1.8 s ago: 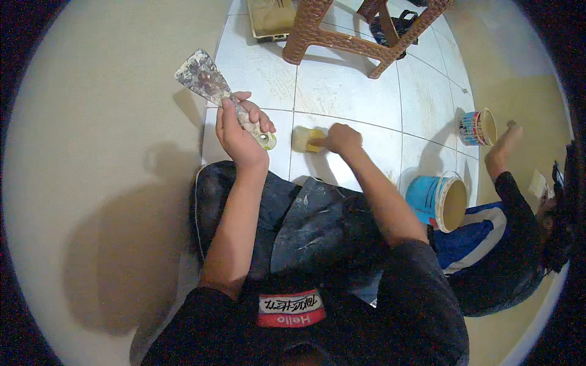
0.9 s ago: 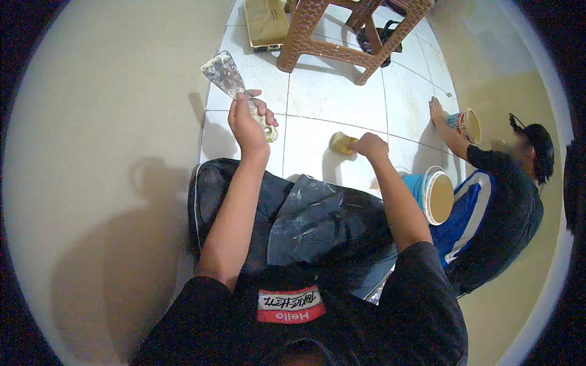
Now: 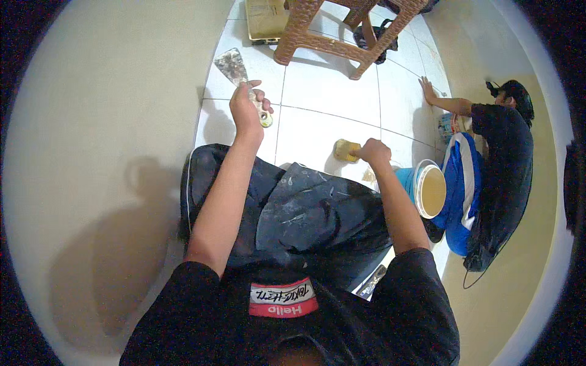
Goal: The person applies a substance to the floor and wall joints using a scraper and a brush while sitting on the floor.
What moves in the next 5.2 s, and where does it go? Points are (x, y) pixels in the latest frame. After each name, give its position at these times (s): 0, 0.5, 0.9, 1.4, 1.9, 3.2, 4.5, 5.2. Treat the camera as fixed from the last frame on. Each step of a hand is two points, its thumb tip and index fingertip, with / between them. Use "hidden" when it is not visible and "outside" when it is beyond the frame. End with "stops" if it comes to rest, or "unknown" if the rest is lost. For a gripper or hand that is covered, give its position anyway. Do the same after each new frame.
paint-stained metal scraper: (244, 86) (239, 88) (245, 87) (257, 93) (269, 97) (299, 123) (343, 127) (346, 131)
paintbrush with red-tipped wooden handle: (353, 152) (336, 130) (376, 162) (356, 153) (326, 137) (293, 148) (298, 151) (300, 152)
left hand: (243, 83)/(259, 82) (240, 85)/(254, 84) (246, 83)/(260, 83) (258, 86)/(270, 89) (281, 100)/(276, 102) (301, 127)/(301, 133) (298, 141)/(290, 137) (295, 144)/(286, 141)
right hand: (351, 152)/(369, 149) (336, 131)/(352, 135) (374, 159)/(387, 159) (356, 155)/(371, 159) (330, 141)/(342, 146) (298, 131)/(305, 127) (343, 133)/(347, 136) (346, 135)/(349, 137)

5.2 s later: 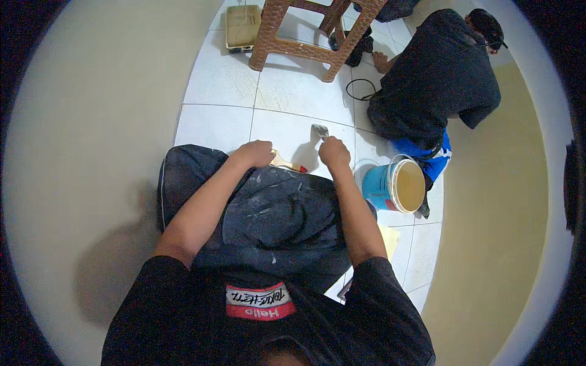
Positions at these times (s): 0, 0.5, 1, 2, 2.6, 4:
paint-stained metal scraper: (325, 138) (323, 136) (323, 135) (311, 134) stops
right hand: (325, 142)/(329, 144) (325, 141)/(328, 143) (324, 142)/(327, 144) (312, 144)/(314, 143) stops

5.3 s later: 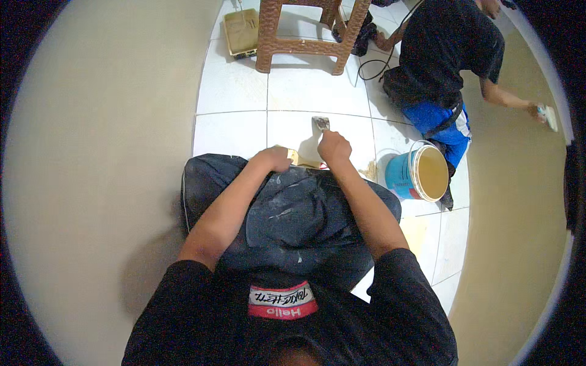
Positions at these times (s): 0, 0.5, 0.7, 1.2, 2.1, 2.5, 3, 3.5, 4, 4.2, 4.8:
paint-stained metal scraper: (325, 132) (321, 133) (326, 133) (323, 133) (319, 128) (291, 126) (280, 128) (303, 134) (300, 141) (297, 138) (279, 133)
paintbrush with red-tipped wooden handle: (297, 158) (296, 160) (302, 162) (302, 160) (301, 164) (300, 158) (309, 154) (337, 132) (347, 131) (332, 137) (331, 119)
left hand: (293, 163)/(288, 160) (294, 162)/(286, 160) (294, 164)/(288, 161) (293, 163)/(287, 161) (301, 150)/(293, 153) (297, 128)/(293, 133) (284, 136)/(282, 131) (294, 137)/(295, 136) (294, 143)/(298, 141) (289, 142)/(295, 138) (280, 138)/(275, 138)
right hand: (330, 143)/(331, 142) (325, 142)/(326, 144) (325, 140)/(326, 142) (324, 143)/(325, 142) (321, 136)/(321, 132) (305, 142)/(305, 130) (315, 164)/(324, 155) (337, 137)/(345, 143) (348, 134)/(359, 138) (335, 139)/(347, 142) (335, 127)/(341, 121)

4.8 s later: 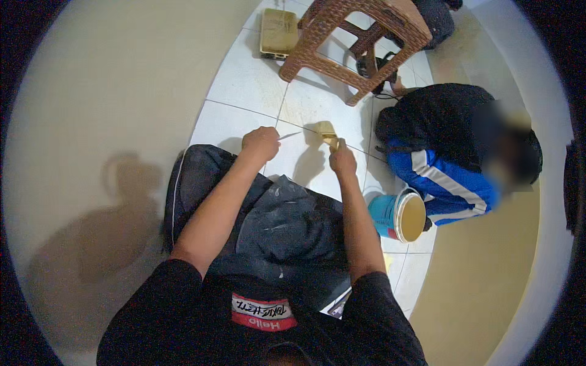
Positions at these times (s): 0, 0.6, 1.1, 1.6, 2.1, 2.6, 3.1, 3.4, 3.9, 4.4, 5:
paint-stained metal scraper: (278, 139) (280, 157) (274, 140) (282, 141) (274, 143) (280, 142) (273, 130) (267, 119) (258, 120) (254, 123) (244, 124)
paintbrush with red-tipped wooden handle: (330, 138) (322, 136) (329, 133) (349, 190) (342, 141) (367, 186) (349, 168) (307, 162) (300, 163) (296, 170) (284, 167)
left hand: (278, 145)/(272, 143) (282, 163)/(276, 160) (273, 146)/(266, 142) (281, 147)/(273, 142) (274, 148)/(265, 144) (279, 146)/(269, 141) (269, 137)/(265, 136) (266, 123)/(257, 126) (257, 126)/(254, 120) (244, 128)/(244, 122) (244, 135)/(246, 117)
right hand: (332, 147)/(339, 142) (328, 143)/(337, 146) (333, 134)/(346, 138) (353, 192)/(368, 197) (346, 143)/(359, 155) (368, 181)/(380, 184) (351, 171)/(364, 172) (311, 165)/(324, 170) (301, 169)/(314, 172) (292, 170)/(303, 169) (287, 168)/(296, 174)

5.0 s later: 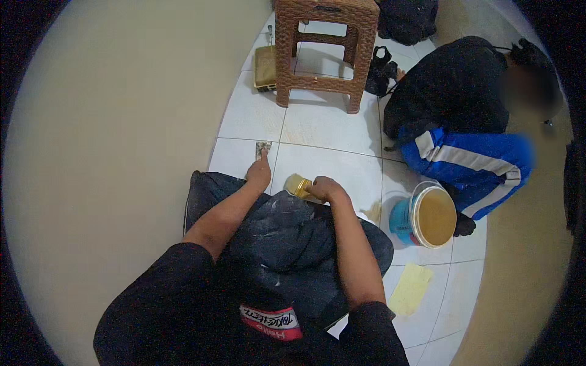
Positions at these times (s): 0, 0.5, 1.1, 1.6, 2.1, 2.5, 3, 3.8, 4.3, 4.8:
paint-stained metal scraper: (262, 156) (265, 153) (262, 143) (262, 142) (264, 141) (268, 140) (263, 138) (258, 137) stops
left hand: (264, 166)/(262, 149) (263, 162)/(263, 150) (264, 150)/(263, 148) (262, 148)/(262, 147) (265, 144)/(264, 147) (269, 144)/(266, 146) (266, 141)/(263, 143) (260, 145)/(259, 144) (255, 146)/(257, 142) (252, 145)/(257, 138)

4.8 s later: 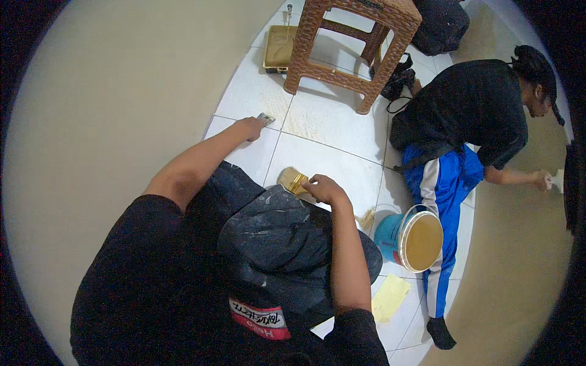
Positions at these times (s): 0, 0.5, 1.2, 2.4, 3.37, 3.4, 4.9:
paint-stained metal scraper: (261, 123) (264, 124) (268, 127) (271, 125) (274, 122) stops
left hand: (256, 132)/(262, 126) (255, 132)/(259, 128) (268, 134)/(267, 132) (271, 134)/(269, 132) (275, 132)/(273, 131) stops

